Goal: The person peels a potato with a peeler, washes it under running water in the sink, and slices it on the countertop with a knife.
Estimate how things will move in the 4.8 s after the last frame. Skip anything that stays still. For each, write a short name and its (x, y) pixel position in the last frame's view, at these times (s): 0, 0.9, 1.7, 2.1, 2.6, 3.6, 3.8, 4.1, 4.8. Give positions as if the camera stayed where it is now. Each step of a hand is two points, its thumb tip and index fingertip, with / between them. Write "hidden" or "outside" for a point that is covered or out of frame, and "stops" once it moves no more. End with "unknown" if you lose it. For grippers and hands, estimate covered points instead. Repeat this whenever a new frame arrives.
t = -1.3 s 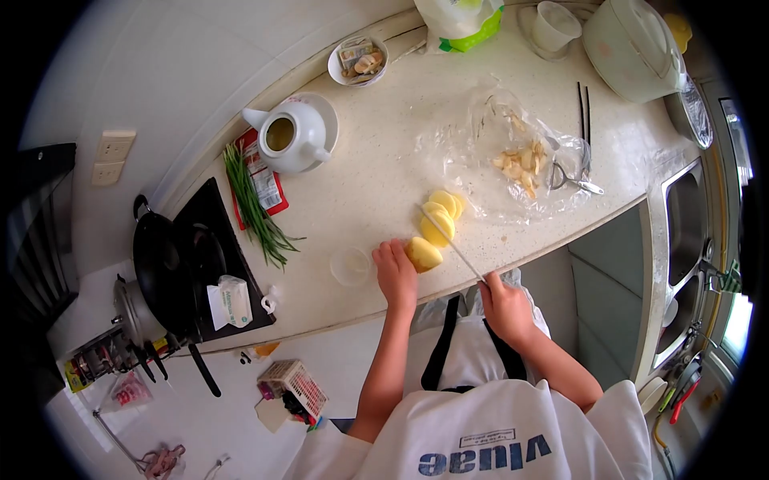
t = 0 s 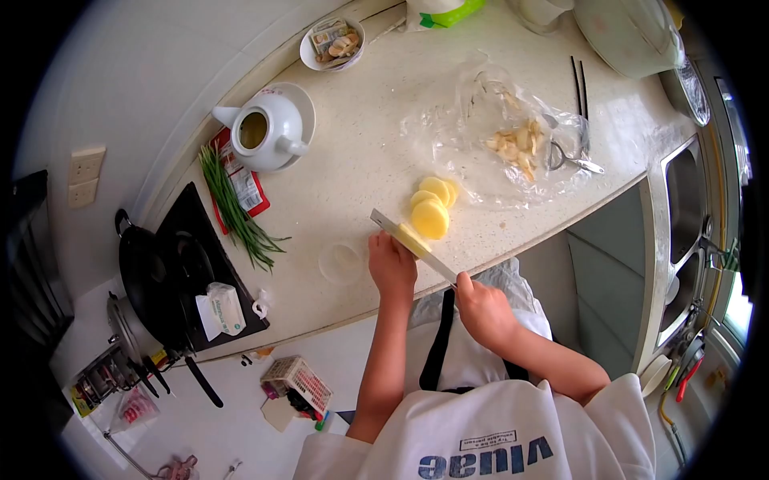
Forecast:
steel cleaver with black handle: (419, 251) (412, 235) (447, 204) (461, 196) (500, 210) (556, 212) (556, 207) (554, 197) (539, 210)
peeled potato chunk: (406, 246) (410, 244) (411, 258) (411, 266) stops
stack of potato slices: (433, 208) (433, 208) (433, 208) (433, 208) (433, 208) (459, 173) (448, 172) (429, 222) (390, 186)
left hand: (402, 234)/(399, 231) (396, 235)/(393, 231) (431, 243)/(422, 218) (438, 248)/(432, 217) (444, 199)/(487, 196) (468, 182)/(450, 156) (459, 175)/(440, 160) (418, 207)/(433, 189) (406, 179)/(387, 171)
right hand: (465, 298)/(465, 289) (446, 271)/(455, 267) (474, 219)/(478, 235) (489, 208)/(490, 227) (530, 223)/(525, 244) (573, 229)/(568, 246) (573, 224)/(569, 242) (571, 212)/(565, 230) (555, 227)/(552, 243)

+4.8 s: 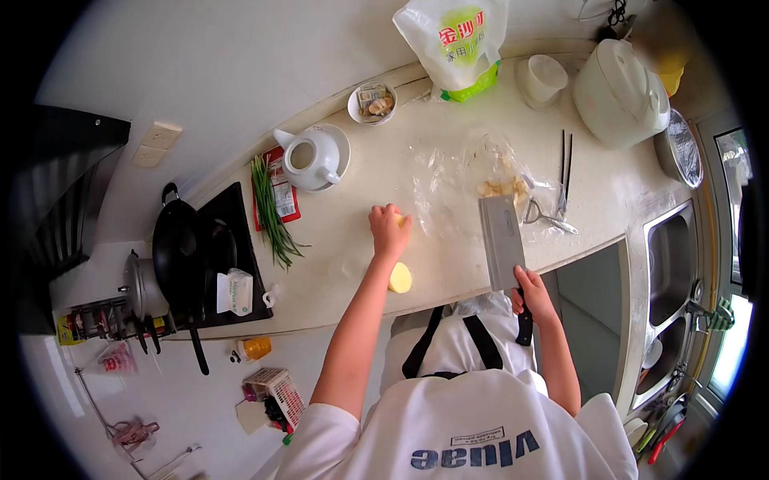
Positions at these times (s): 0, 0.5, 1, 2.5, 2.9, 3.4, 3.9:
steel cleaver with black handle: (505, 253) (431, 273) (423, 271) (421, 279) (414, 276) (432, 274) (433, 273)
peeled potato chunk: (400, 278) (394, 277) (412, 274) (417, 283) (412, 282) (418, 277) (413, 284)
left hand: (407, 217)/(395, 208) (401, 292)/(381, 267) (416, 277)/(405, 268) (427, 284)/(419, 271) (423, 284)/(413, 272) (425, 283)/(409, 276) (405, 279)/(416, 290)
right hand: (516, 268)/(513, 281) (457, 295)/(466, 296) (450, 290)/(459, 289) (468, 298)/(464, 292) (460, 294)/(458, 287) (464, 292)/(470, 287) (464, 293)/(473, 289)

